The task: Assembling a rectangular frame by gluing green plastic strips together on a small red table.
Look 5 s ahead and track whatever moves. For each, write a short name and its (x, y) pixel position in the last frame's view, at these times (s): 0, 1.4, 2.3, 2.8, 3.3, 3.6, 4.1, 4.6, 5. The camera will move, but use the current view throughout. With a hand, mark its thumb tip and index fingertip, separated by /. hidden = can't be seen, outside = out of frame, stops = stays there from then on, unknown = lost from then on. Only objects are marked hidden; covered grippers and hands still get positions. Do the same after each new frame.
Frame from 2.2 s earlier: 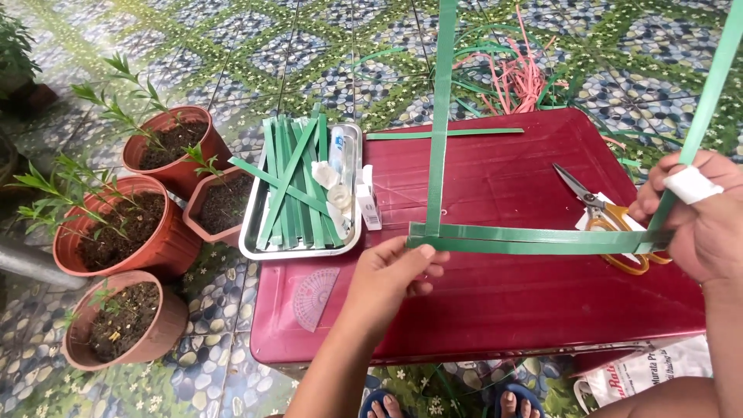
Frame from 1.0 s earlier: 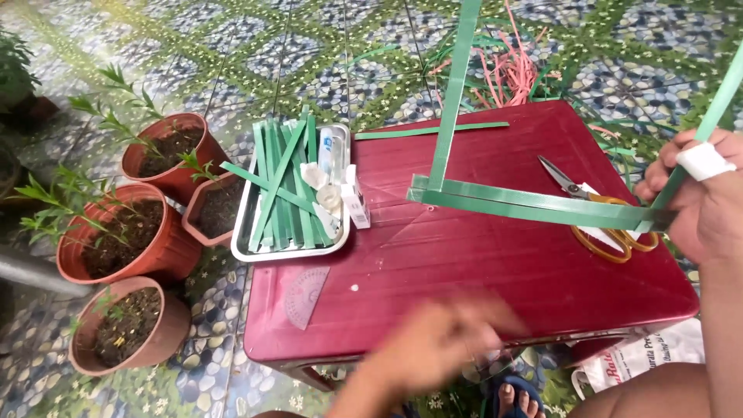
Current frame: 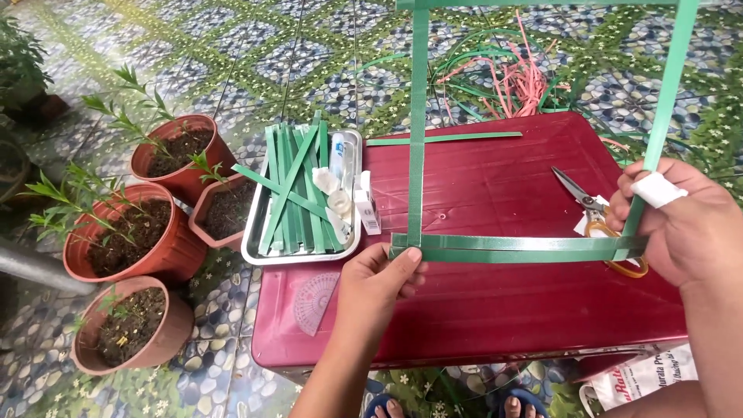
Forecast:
green plastic strip frame: (540, 125) (569, 114) (566, 126) (550, 134) (536, 138) (533, 139) (535, 142) (540, 142) (541, 138)
left hand: (417, 252)/(412, 264) (401, 248)/(394, 248) (397, 251)/(387, 283) (428, 269)/(428, 273) (422, 265)/(421, 275) (423, 265)/(424, 272) (412, 259)/(406, 273) (380, 239)/(383, 255) (367, 238)/(403, 251)
right hand: (632, 175)/(629, 178) (661, 172)/(662, 169) (679, 170)/(679, 166) (649, 172)/(646, 166) (635, 176)/(631, 169) (632, 175)/(628, 170) (635, 175)/(631, 172) stops

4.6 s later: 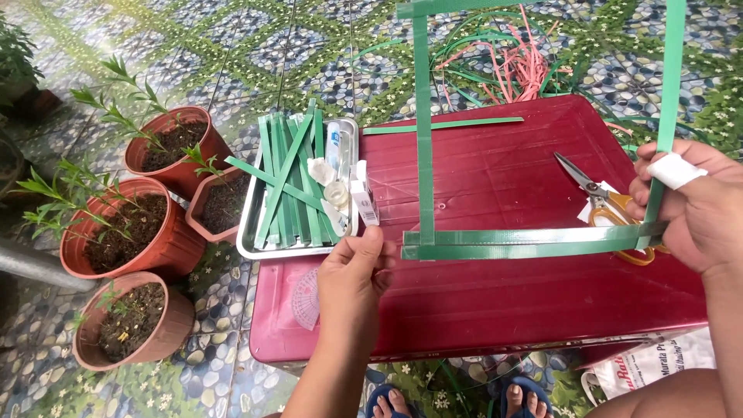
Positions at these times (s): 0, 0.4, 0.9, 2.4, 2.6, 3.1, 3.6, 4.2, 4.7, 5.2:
green plastic strip frame: (543, 125) (544, 121) (540, 127) (491, 118) (468, 131) (472, 111) (486, 116) (489, 114) (577, 233) (597, 295)
left hand: (378, 230)/(381, 246) (364, 229)/(402, 242) (420, 247)/(425, 265) (420, 247)/(416, 251) (432, 250)/(433, 243) (410, 245)/(425, 240) (387, 234)/(393, 257) (413, 243)/(408, 240) (453, 265)/(454, 246) (463, 280)/(462, 260)
right hand: (646, 158)/(641, 155) (646, 157)/(642, 154) (640, 161)/(637, 157) (576, 199)/(581, 183) (536, 226)/(541, 209) (535, 225)/(535, 212) (549, 219)/(544, 208) (552, 217)/(546, 205) (573, 183)/(568, 172) (560, 185)/(545, 163)

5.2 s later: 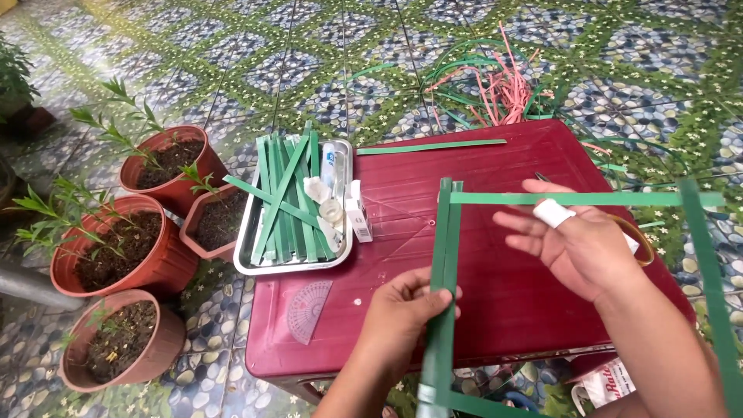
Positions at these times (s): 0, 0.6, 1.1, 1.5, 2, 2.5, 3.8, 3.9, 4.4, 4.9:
green plastic strip frame: (575, 308) (594, 320) (596, 319) (596, 319) (594, 313) (594, 315) (585, 316) (582, 313) (495, 250) (499, 257)
left hand: (450, 294)/(450, 275) (459, 300)/(465, 289) (455, 297)/(458, 288) (456, 297)/(459, 287) (459, 303)/(460, 290) (464, 306)/(474, 302) (458, 303)/(464, 302) (454, 300)/(459, 299) (390, 265)/(399, 263) (398, 270)/(406, 267)
right hand: (538, 205)/(524, 185) (465, 268)/(465, 278) (467, 292)/(469, 295) (469, 292)/(473, 295) (469, 288)/(476, 291) (471, 275)/(476, 285) (463, 280)/(470, 291) (469, 276)/(469, 287) (602, 188)/(555, 215) (585, 210)/(558, 219)

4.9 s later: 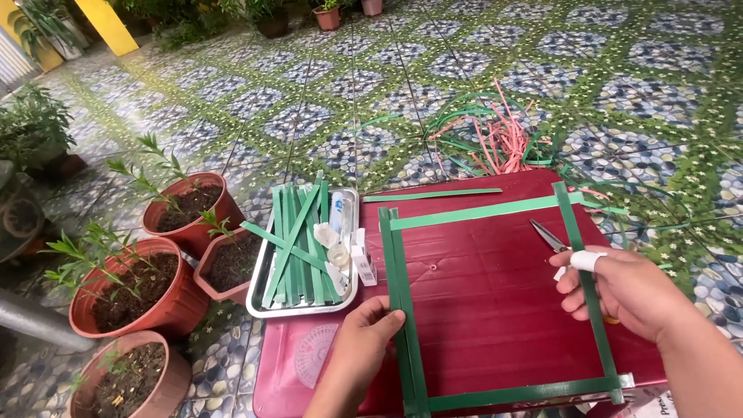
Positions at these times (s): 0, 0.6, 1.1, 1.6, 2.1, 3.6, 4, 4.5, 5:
green plastic strip frame: (497, 302) (510, 309) (515, 293) (507, 293) stops
left hand: (401, 314)/(408, 311) (410, 320)/(413, 310) (413, 322)/(418, 306) (411, 320)/(418, 310) stops
right hand: (576, 257)/(553, 265) (588, 255)/(562, 257) (610, 242)/(588, 240) (597, 246)/(577, 243) stops

